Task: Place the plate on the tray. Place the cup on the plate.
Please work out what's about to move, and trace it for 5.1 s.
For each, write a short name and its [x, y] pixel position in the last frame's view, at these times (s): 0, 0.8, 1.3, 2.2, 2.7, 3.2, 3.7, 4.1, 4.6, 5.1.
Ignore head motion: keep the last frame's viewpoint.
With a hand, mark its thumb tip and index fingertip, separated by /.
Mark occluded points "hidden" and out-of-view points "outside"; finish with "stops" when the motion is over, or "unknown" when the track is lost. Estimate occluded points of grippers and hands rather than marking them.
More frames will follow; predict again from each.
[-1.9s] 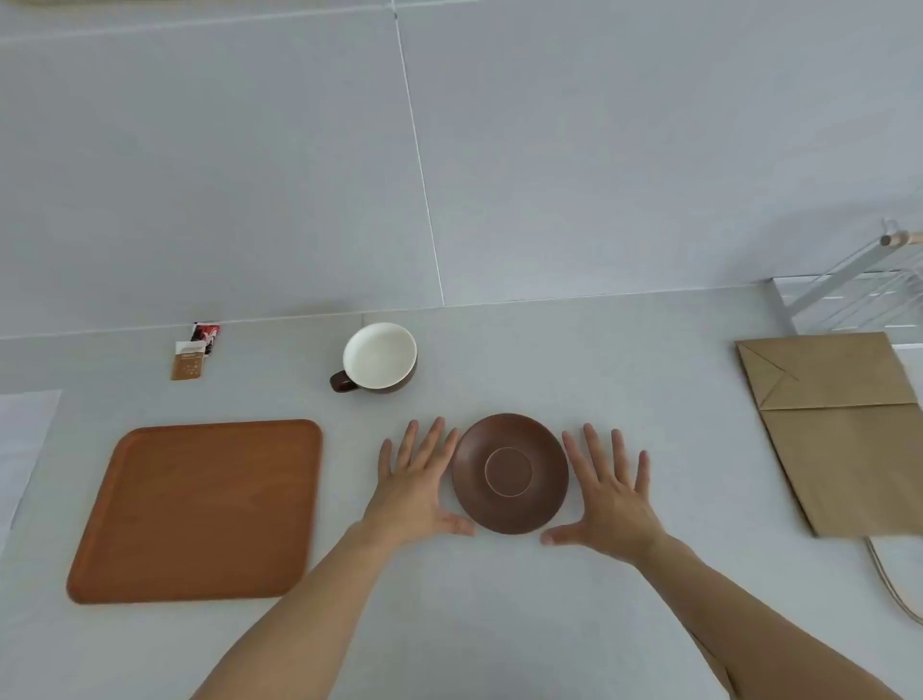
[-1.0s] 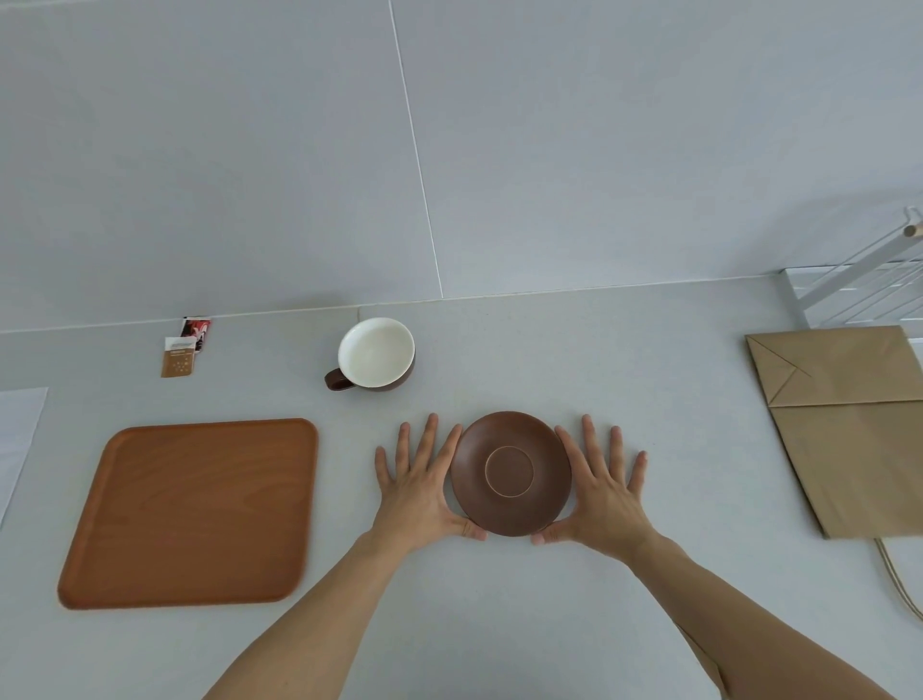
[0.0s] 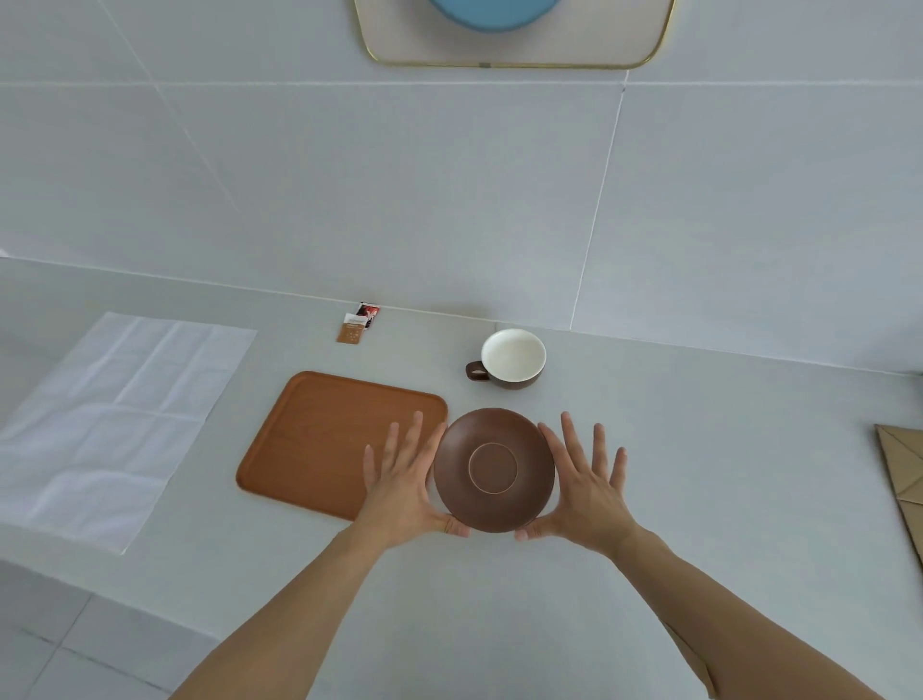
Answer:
brown saucer: [493, 469] [381, 452] stops
brown cup with white interior: [512, 358] [512, 358] [512, 358] [512, 358] [512, 358] [512, 358] [511, 357] [515, 359] [498, 355] [412, 382]
left hand: [473, 534]/[437, 419] [346, 501]/[353, 402] [351, 497]/[358, 405] [350, 495]/[356, 405] [336, 483]/[360, 416] [396, 399]/[399, 396] [479, 373]/[475, 372] [481, 366]/[476, 382] [462, 362]/[456, 376] [370, 386]/[371, 399]
right hand: [504, 536]/[541, 420] [373, 511]/[438, 422] [375, 508]/[440, 427] [370, 500]/[438, 426] [390, 495]/[443, 429] [479, 452]/[506, 436] [485, 453]/[522, 431] stops

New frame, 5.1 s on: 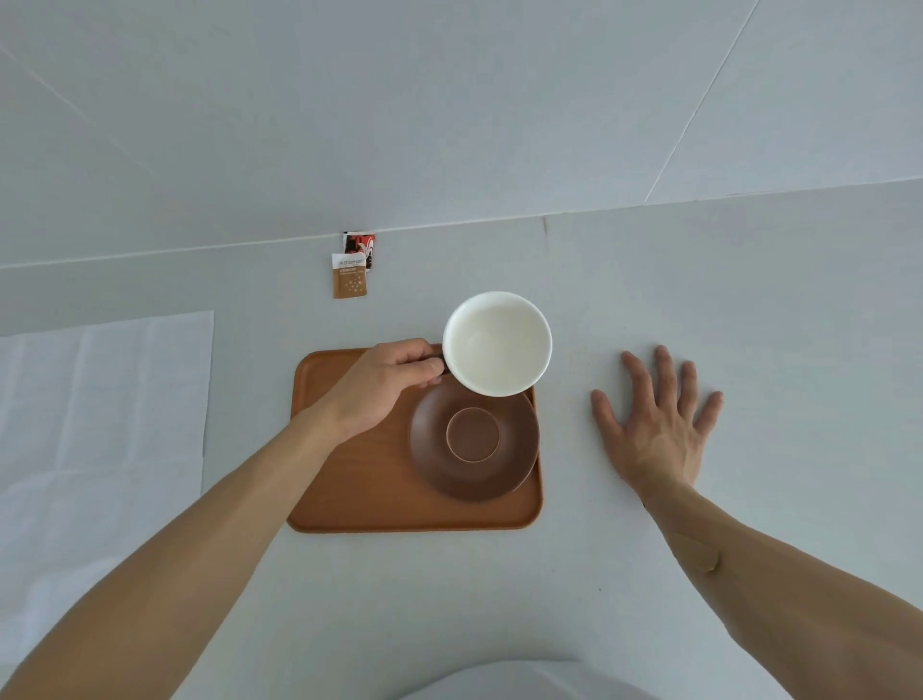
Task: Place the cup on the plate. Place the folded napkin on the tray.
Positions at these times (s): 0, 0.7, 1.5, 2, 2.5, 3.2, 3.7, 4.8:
brown cup with white interior: [496, 343] [471, 426] stops
left hand: [440, 365]/[444, 381] [416, 436]/[416, 455] [413, 434]/[412, 439] [411, 432]/[415, 429] [401, 470]/[390, 441] outside outside outside
right hand: [601, 393]/[633, 360] [601, 395]/[632, 359] [601, 394]/[632, 358] [597, 399]/[630, 360] [602, 492]/[613, 439] outside/[431, 665] outside outside

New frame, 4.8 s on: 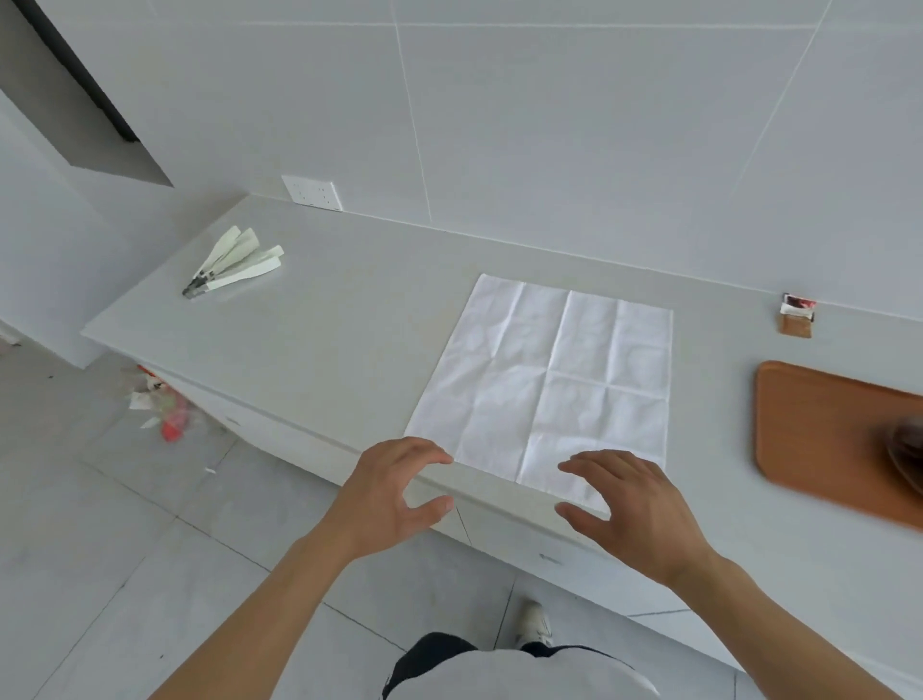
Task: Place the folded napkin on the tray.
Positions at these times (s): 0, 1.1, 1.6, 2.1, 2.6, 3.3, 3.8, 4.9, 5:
white cloth napkin: [548, 378] [548, 381] [547, 379] [547, 377] [546, 372] [554, 341] [560, 337] [557, 329] [557, 329]
left hand: [451, 497]/[450, 461] [423, 455]/[430, 439] [379, 447]/[410, 440] [425, 434]/[416, 438] [416, 408]/[421, 411] [460, 300]/[462, 305] [486, 269]/[486, 273] [513, 312]/[515, 305] [529, 331]/[533, 324]
right hand: [562, 511]/[564, 471] [643, 550]/[620, 512] [648, 537]/[633, 518] [644, 499]/[643, 501] [655, 476]/[651, 474] [669, 352]/[666, 346] [671, 310]/[669, 307] [593, 334]/[603, 320] [574, 342]/[584, 327]

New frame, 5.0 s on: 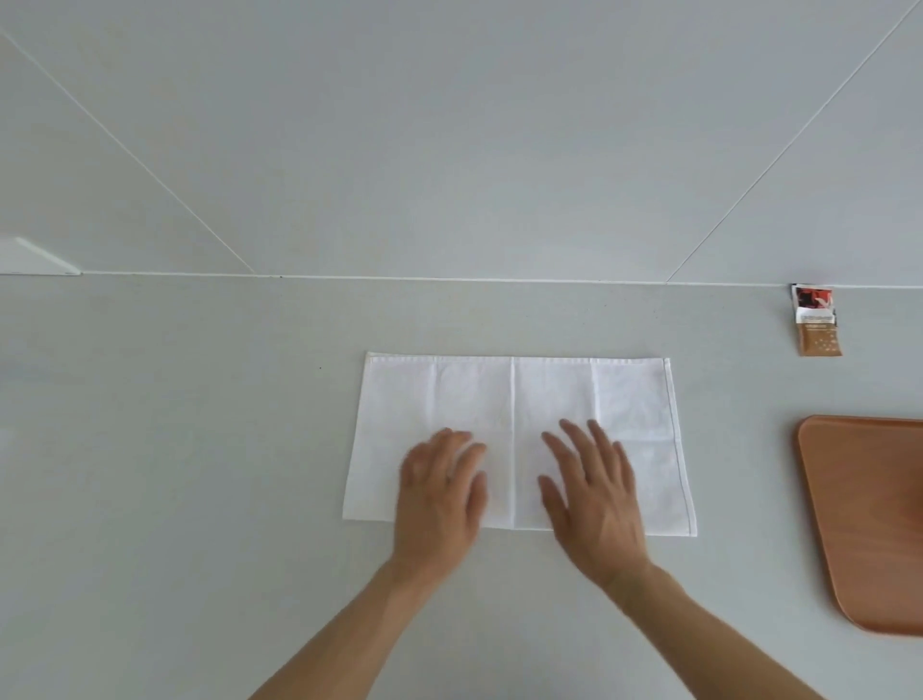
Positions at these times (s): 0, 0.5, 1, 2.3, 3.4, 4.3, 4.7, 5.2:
white cloth napkin: [515, 443] [515, 443] [515, 443] [515, 443] [504, 448] [574, 457] [552, 439] [550, 451]
left hand: [476, 473]/[476, 450] [494, 524]/[482, 472] [392, 506]/[368, 452] [400, 385]/[382, 349] [339, 426]/[340, 429] [586, 416]/[619, 387] [630, 452]/[610, 402] [575, 458]/[582, 433]
right hand: [550, 477]/[554, 437] [551, 516]/[585, 460] [623, 520]/[666, 469] [632, 445]/[661, 402] [659, 511]/[682, 466] stops

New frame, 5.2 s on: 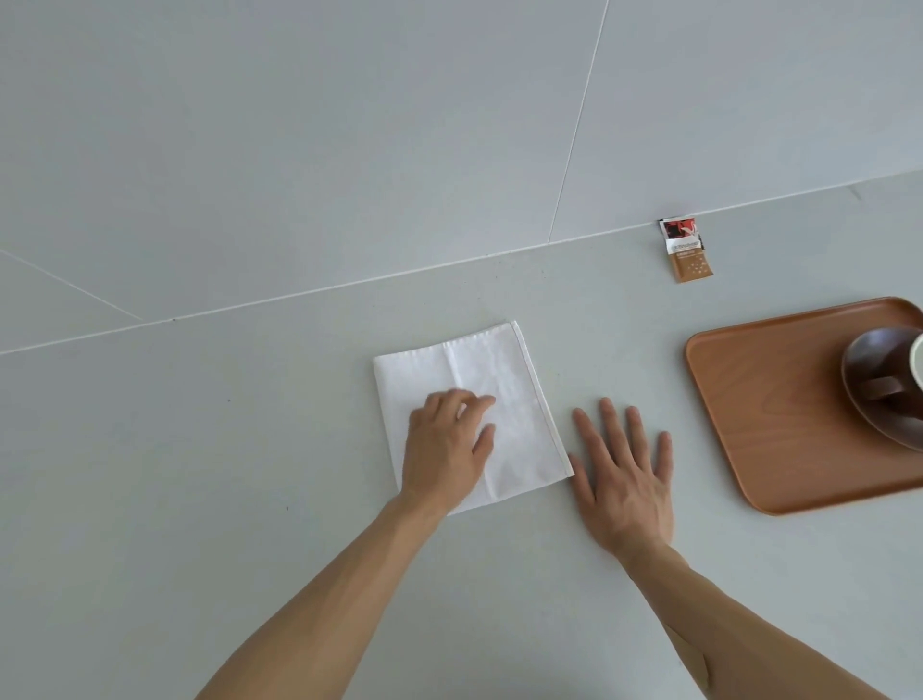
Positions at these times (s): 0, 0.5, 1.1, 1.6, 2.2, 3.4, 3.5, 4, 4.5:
left hand: [486, 426]/[488, 400] [384, 357]/[381, 358] [403, 390]/[396, 364] [458, 454]/[437, 411] [431, 401]/[400, 366] [411, 480]/[392, 435] [411, 483]/[393, 438] [401, 382]/[386, 351] [399, 383]/[399, 371]
right hand: [575, 454]/[586, 412] [567, 460]/[585, 413] [592, 447]/[590, 407] [488, 445]/[494, 396] [466, 398]/[472, 354] [512, 464]/[524, 410] [511, 466]/[523, 414] [494, 378]/[487, 328] [492, 380]/[500, 339]

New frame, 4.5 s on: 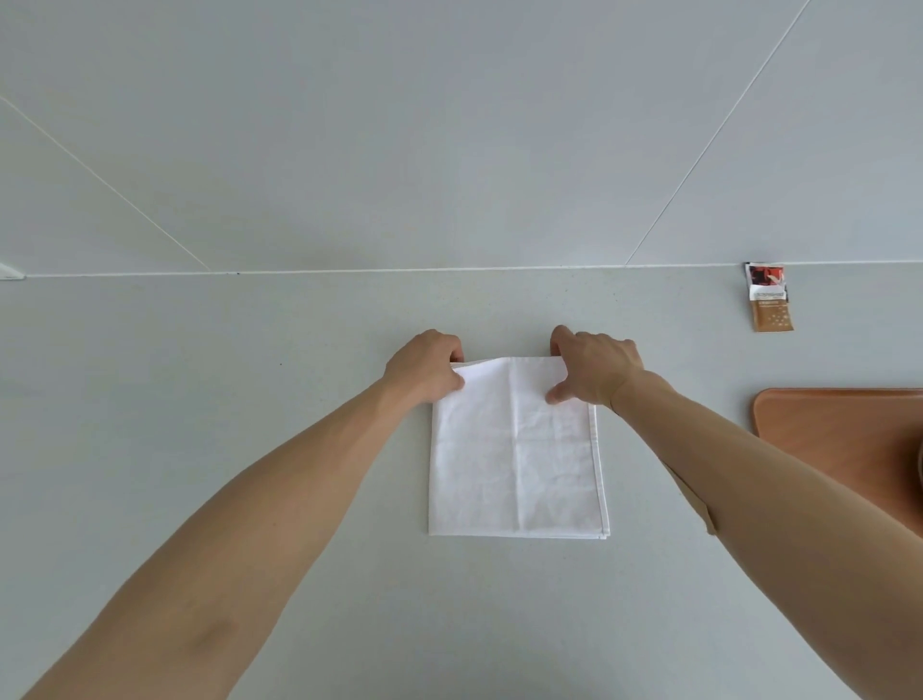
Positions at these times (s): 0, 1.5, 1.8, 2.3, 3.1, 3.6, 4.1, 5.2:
white cloth napkin: [518, 446] [515, 493] [514, 493] [510, 491] [510, 491] [510, 491] [510, 491] [460, 514]
left hand: [453, 380]/[454, 367] [437, 533]/[436, 528] [435, 541]/[434, 536] [472, 503]/[463, 492] [465, 493]/[445, 433] [510, 506]/[490, 453] [459, 504]/[432, 438] [405, 470]/[396, 466]
right hand: [547, 394]/[561, 355] [586, 537]/[591, 527] [586, 540]/[589, 531] [555, 496]/[550, 473] [553, 490]/[572, 436] [526, 501]/[536, 448] [573, 504]/[596, 448] [561, 554]/[582, 491]

